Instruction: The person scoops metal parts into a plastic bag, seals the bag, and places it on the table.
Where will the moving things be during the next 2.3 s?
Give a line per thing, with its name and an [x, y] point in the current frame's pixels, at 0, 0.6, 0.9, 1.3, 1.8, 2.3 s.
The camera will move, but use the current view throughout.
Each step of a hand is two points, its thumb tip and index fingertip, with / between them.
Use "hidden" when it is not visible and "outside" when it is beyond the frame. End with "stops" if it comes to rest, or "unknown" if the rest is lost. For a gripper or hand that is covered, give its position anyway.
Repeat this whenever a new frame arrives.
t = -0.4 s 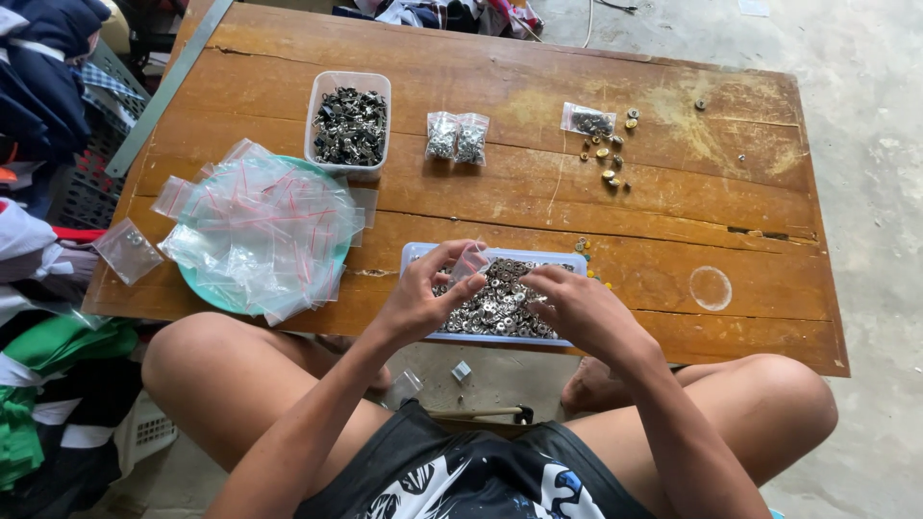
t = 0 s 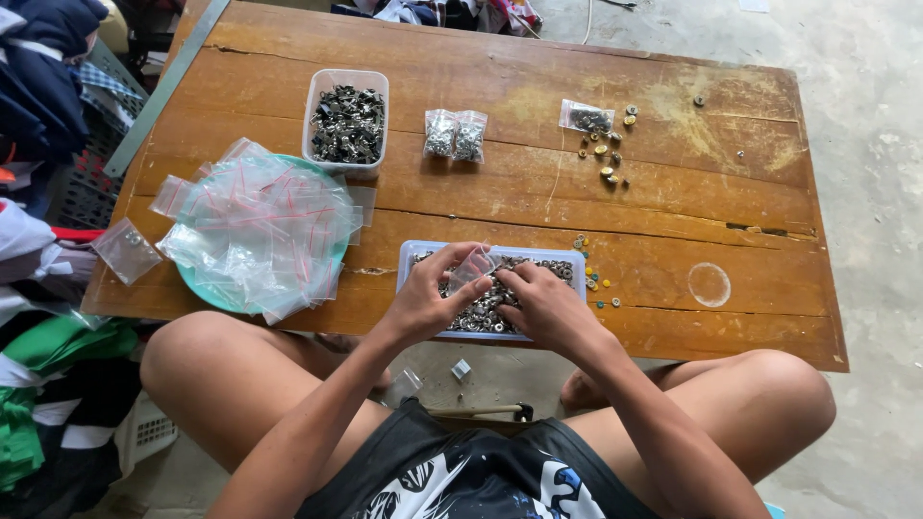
small clear zip bag: [470, 268] [472, 277] [477, 281] [480, 286] [485, 287] [456, 256]
left hand: [492, 283]/[488, 246] [496, 294]/[490, 249] [498, 300]/[493, 252] [491, 302]/[490, 260] [502, 302]/[499, 264] [482, 265]/[472, 229]
right hand: [502, 311]/[497, 276] [522, 289]/[507, 280] [525, 291]/[515, 282] [532, 280]/[511, 262] [517, 280]/[508, 262] [462, 317]/[453, 297]

